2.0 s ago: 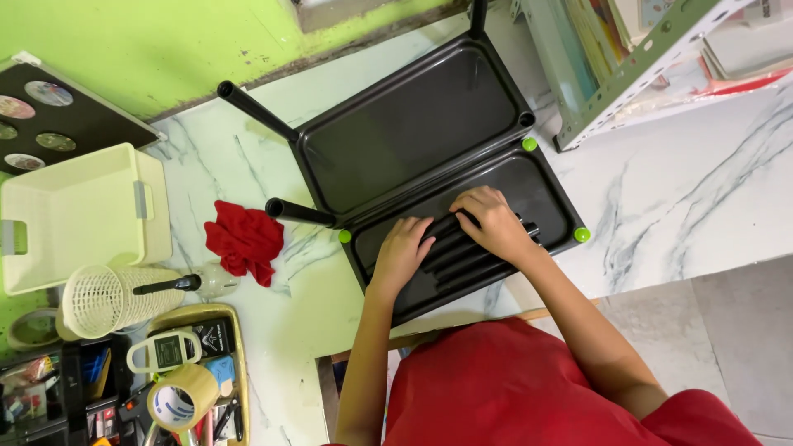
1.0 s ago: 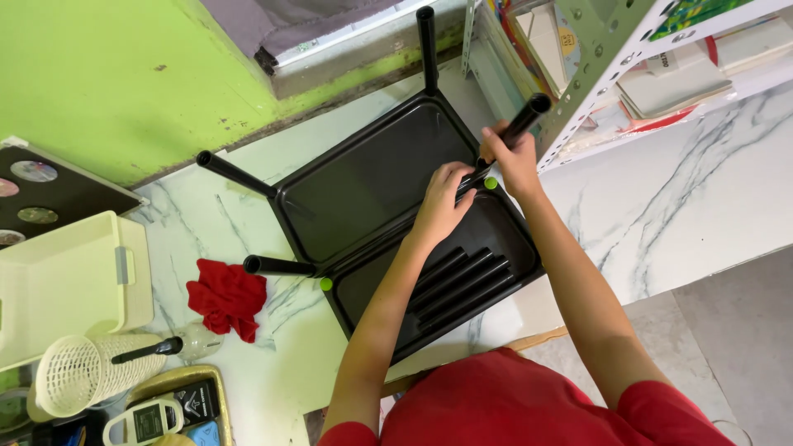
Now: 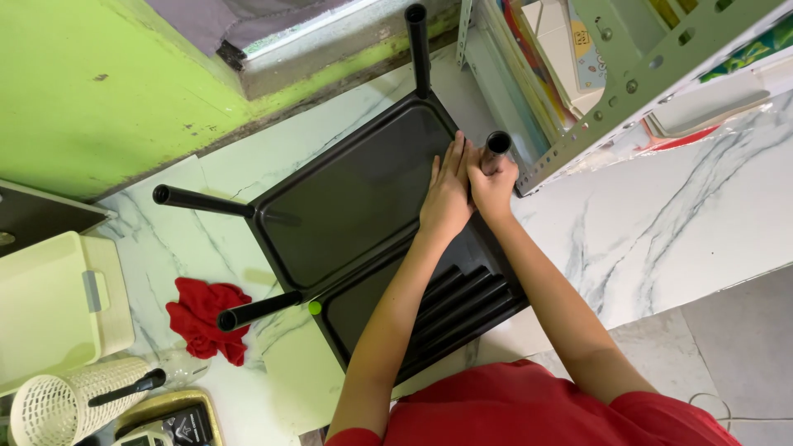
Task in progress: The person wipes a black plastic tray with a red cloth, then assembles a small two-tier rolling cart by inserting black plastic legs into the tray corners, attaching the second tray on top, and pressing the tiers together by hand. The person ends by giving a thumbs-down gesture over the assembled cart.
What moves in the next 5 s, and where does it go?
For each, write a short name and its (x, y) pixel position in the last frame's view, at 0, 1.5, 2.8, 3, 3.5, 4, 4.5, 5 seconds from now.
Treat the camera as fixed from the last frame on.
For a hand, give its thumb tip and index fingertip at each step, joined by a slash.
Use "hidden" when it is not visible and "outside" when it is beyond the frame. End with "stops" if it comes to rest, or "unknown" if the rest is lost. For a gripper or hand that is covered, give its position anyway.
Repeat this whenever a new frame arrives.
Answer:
black plastic leg tube: (492, 157) (486, 157) (469, 132) (463, 134) (464, 129) (472, 134) (476, 143) (472, 138)
left hand: (475, 192)/(468, 141) (477, 190)/(464, 141) (358, 280)/(349, 269) (340, 302)/(324, 294) (302, 303)/(279, 301) (292, 292)/(282, 293) (297, 291)/(268, 284) (297, 292)/(264, 278)
right hand: (471, 155)/(481, 172) (466, 148)/(478, 166) (452, 165)/(469, 154) (448, 171)/(464, 158) (449, 167)/(463, 159) (454, 171)/(470, 165) (455, 177)/(471, 171) (457, 180)/(464, 157)

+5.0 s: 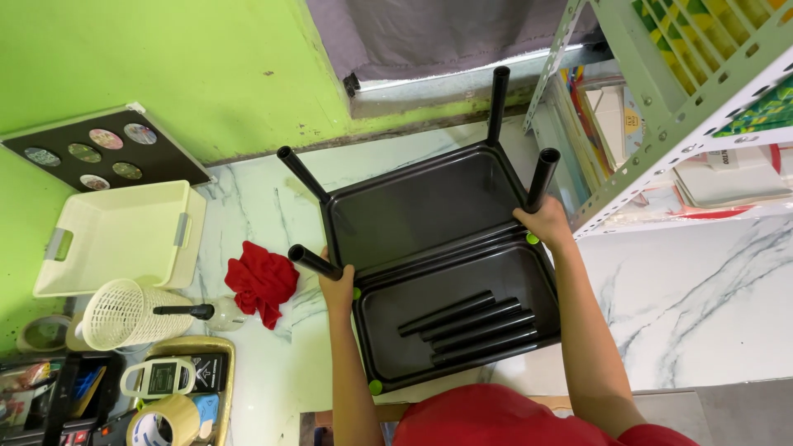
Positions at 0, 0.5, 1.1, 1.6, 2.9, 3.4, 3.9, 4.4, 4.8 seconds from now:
black plastic tray with legs: (424, 208) (422, 208) (421, 205) (420, 197) (332, 217) (297, 208) (269, 202) (255, 188) (272, 188)
black plastic tray: hidden hidden hidden hidden (434, 218) (434, 218) (425, 222) (436, 211) (449, 205)
black plastic leg tube: (540, 181) (540, 185) (534, 184) (530, 176) (418, 155) (364, 180) (312, 188) (291, 173) (322, 182)
left hand: (349, 267)/(326, 247) (347, 268)/(324, 244) (313, 244)/(320, 234) (337, 202)/(319, 203) (247, 248)/(248, 240) (206, 282)/(218, 268) (364, 267)/(345, 249) (374, 262)/(354, 236) (381, 257)/(358, 232)
right hand: (517, 213)/(527, 197) (509, 213)/(519, 196) (528, 180)/(519, 185) (481, 159)/(500, 154) (420, 164)/(416, 177) (393, 185)/(389, 197) (358, 190)/(352, 197) (334, 178)/(336, 186) (341, 184)/(350, 188)

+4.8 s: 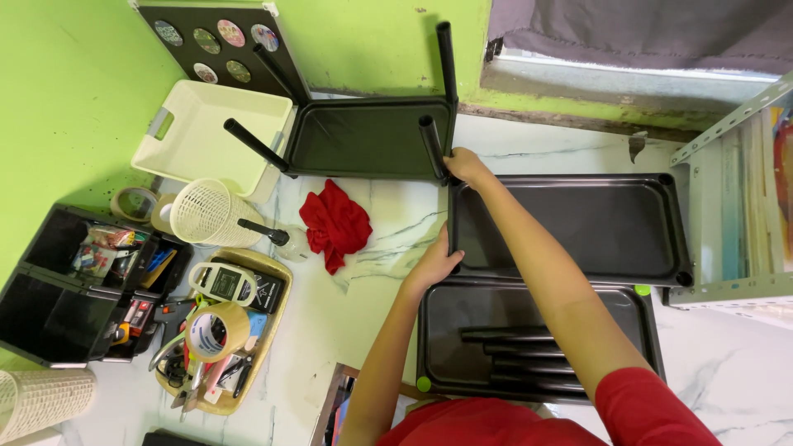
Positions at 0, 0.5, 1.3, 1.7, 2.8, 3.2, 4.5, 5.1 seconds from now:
black plastic tray: (566, 229) (569, 232) (581, 238) (580, 239) (578, 237) (583, 238) (589, 236) (582, 225)
black plastic leg tube: (512, 333) (512, 333) (512, 333) (512, 333) (557, 336) (562, 333) (511, 225) (478, 231)
left hand: (463, 252)/(447, 217) (463, 250)/(455, 224) (463, 242)/(456, 213) (463, 241)/(455, 210) (465, 240)/(456, 218) (469, 241)/(462, 217) (464, 252)/(468, 237) (456, 253)/(455, 235)
right hand: (442, 157)/(448, 164) (444, 182)/(455, 178) (513, 293)/(510, 280) (532, 321)/(530, 312) (510, 410)/(477, 352) (506, 402)/(481, 366) (487, 245)/(479, 237) (457, 244)/(468, 212)

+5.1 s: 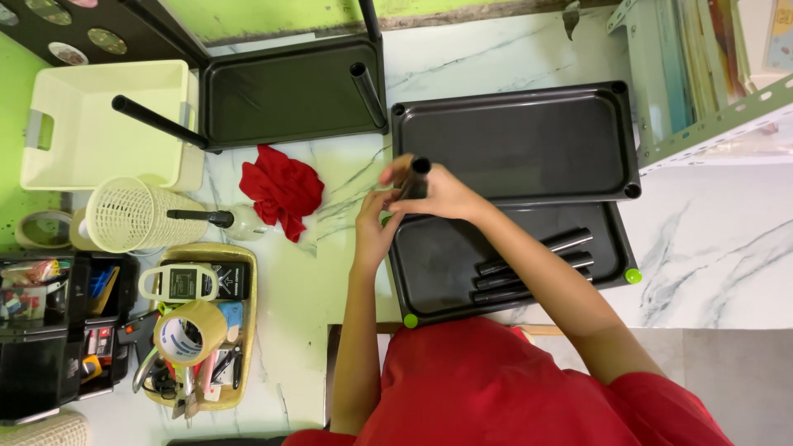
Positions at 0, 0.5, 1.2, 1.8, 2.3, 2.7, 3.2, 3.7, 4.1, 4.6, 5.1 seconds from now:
black plastic tray: (513, 147) (516, 146) (520, 151) (530, 151) (532, 150) (534, 153) (532, 156) (531, 155) (537, 155) (546, 152) (546, 152)
black plastic leg tube: (413, 183) (394, 199) (394, 198) (398, 199) (401, 196) stops
left hand: (401, 210)/(395, 192) (420, 220)/(410, 210) (411, 219)/(406, 212) (411, 219)/(409, 213) (418, 216)/(414, 209) (415, 219)/(411, 202) (420, 218)/(413, 192) (414, 219)/(408, 202) (420, 222)/(406, 194) (504, 264)/(504, 251) (507, 251)/(508, 244)
right hand: (394, 203)/(396, 166) (381, 220)/(395, 210) (376, 202)/(393, 202) (376, 202)/(386, 205) (389, 222)/(400, 213) (386, 206)/(389, 199) (394, 216)/(388, 203) (379, 198)/(389, 199) (388, 198)/(398, 185) (504, 221)/(508, 201) (556, 233)/(557, 223)

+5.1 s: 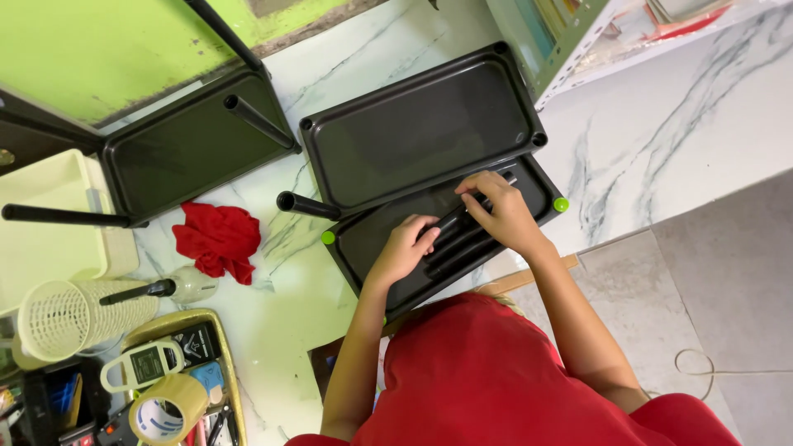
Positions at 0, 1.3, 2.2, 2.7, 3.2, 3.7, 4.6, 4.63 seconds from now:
black plastic leg tube: (463, 212) (293, 107) (286, 113) (282, 104) (285, 108) (280, 103) stops
left hand: (437, 230)/(438, 223) (366, 157)/(330, 140) (360, 144)/(321, 137) (360, 144)/(324, 134) (356, 143)/(318, 133) (361, 146)/(325, 133) (362, 146)/(317, 133) (361, 145)/(317, 132)
right hand: (466, 200)/(463, 190) (296, 132)/(289, 101) (270, 121)/(277, 116) (275, 131)/(287, 126) (268, 119)/(282, 122) (279, 137)/(291, 130) (271, 128)/(281, 129) (272, 129)/(283, 129)

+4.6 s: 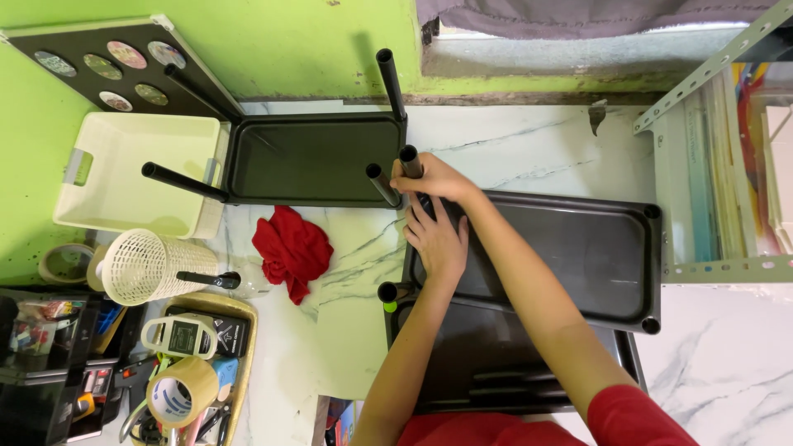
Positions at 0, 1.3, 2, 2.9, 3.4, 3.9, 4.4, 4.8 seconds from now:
black plastic tray: (535, 256) (530, 252) (531, 263) (531, 263) (531, 263) (501, 262) (509, 265) (508, 273)
black plastic leg tube: (413, 167) (409, 169) (444, 205) stops
black plastic leg tube: hidden hidden (536, 352) (586, 352) (655, 301) (637, 236) (679, 197) (661, 203)
left hand: (464, 220)/(429, 193) (460, 216)/(421, 195) (539, 343)/(536, 301) (602, 368)/(593, 341) (641, 307)/(646, 272) (610, 256)/(615, 219) (608, 227)/(615, 212) (604, 231)/(612, 217)
right hand: (393, 180)/(403, 183) (397, 169)/(407, 167) (544, 302)/(547, 280) (608, 363)/(617, 338) (627, 307)/(653, 291) (633, 245)/(649, 224) (650, 204)/(680, 199) (628, 195)/(628, 210)

